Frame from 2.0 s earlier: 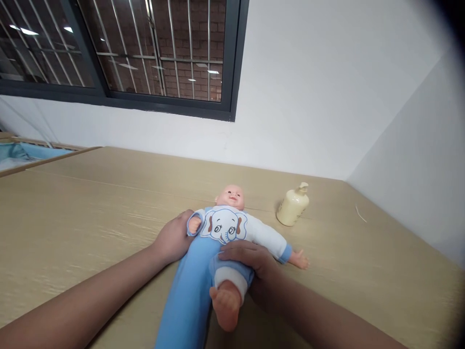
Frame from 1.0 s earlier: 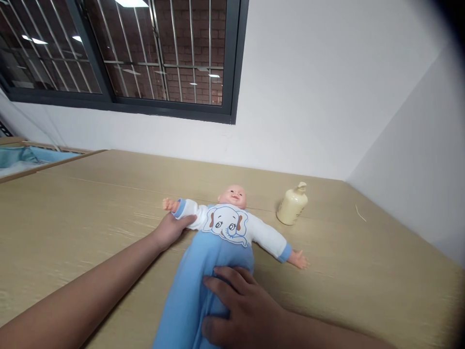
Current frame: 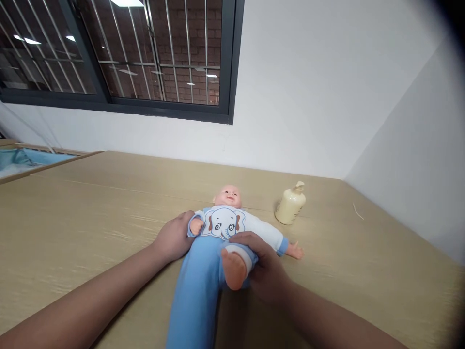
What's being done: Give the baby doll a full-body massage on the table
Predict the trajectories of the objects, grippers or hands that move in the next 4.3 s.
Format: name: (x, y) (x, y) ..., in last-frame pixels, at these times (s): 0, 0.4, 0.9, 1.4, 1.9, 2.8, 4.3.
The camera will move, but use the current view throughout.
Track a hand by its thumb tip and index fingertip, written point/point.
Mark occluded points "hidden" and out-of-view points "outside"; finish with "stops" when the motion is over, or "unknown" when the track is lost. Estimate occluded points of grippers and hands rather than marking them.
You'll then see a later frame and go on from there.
left hand: (200, 230)/(197, 226) (189, 216)/(189, 213) (198, 219)/(196, 214) (200, 219)/(198, 220) (202, 233)/(203, 225) (196, 219)/(192, 216) (198, 223)/(194, 218)
right hand: (238, 256)/(233, 244) (233, 295)/(228, 273) (212, 339)/(205, 339) (233, 289)/(231, 268) (230, 279)/(225, 256) outside/(208, 333) (236, 278)/(233, 260)

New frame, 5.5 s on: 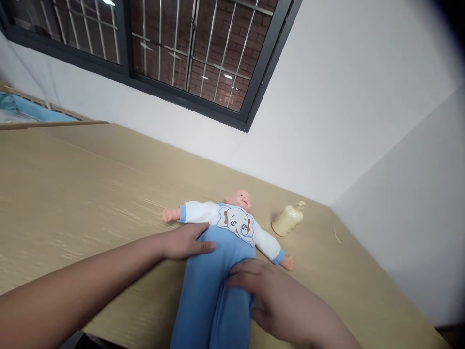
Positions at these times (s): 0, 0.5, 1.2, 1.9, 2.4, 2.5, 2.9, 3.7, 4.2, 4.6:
baby doll in blue and white outfit: (227, 248) (229, 244) (228, 242) (249, 238) (250, 235) (251, 234) (241, 237) (237, 240) (235, 244) (234, 244)
left hand: (216, 244)/(214, 237) (217, 246)/(207, 237) (215, 252)/(220, 211) (229, 203)/(261, 225) unknown
right hand: (261, 310)/(224, 286) (245, 256)/(255, 265) (243, 249)/(244, 228) (310, 267)/(285, 248) unknown

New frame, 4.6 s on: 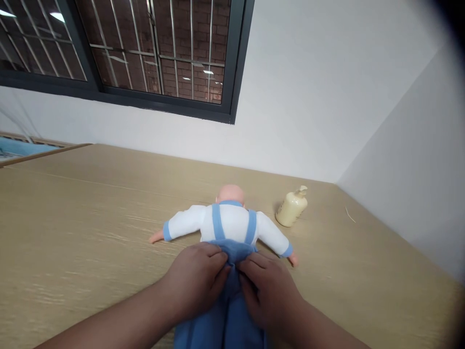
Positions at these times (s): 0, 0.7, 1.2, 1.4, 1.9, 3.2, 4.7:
baby doll in blue and white outfit: (232, 250) (232, 249) (235, 253) (237, 257) (236, 254) (236, 258) (236, 261)
left hand: (225, 267)/(220, 275) (225, 261)/(231, 244) (226, 263)/(236, 250) (228, 259)/(236, 255) (229, 258)/(238, 243) (226, 255)/(235, 226) (229, 257)/(232, 221)
right hand: (243, 276)/(238, 280) (240, 270)/(238, 245) (241, 268)/(241, 255) (243, 267)/(247, 267) (242, 263)/(238, 247) (244, 262)/(245, 228) (239, 260)/(248, 222)

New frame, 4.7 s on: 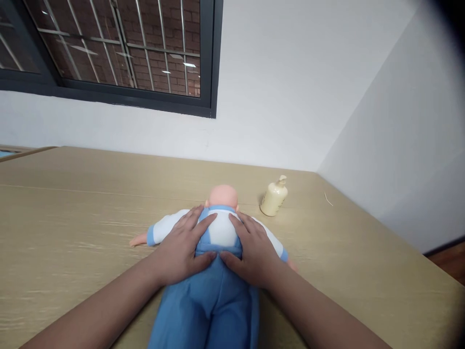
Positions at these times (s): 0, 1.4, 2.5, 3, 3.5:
baby doll in blue and white outfit: (219, 256) (218, 253) (279, 338) (255, 290) (215, 272)
left hand: (212, 253)/(215, 217) (203, 240)/(197, 250) outside/(276, 301) (226, 284)/(240, 255) (204, 264)/(210, 234)
right hand: (222, 255)/(231, 216) (231, 249)/(245, 214) unknown

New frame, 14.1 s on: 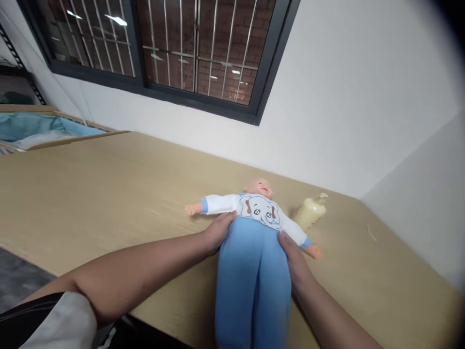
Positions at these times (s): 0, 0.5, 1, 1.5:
left hand: (239, 211)/(247, 213) (243, 220)/(233, 228) (241, 230)/(230, 231) (239, 216)/(234, 214)
right hand: (280, 231)/(269, 221) (268, 235)/(264, 228) (266, 241)/(280, 256) (275, 240)/(282, 234)

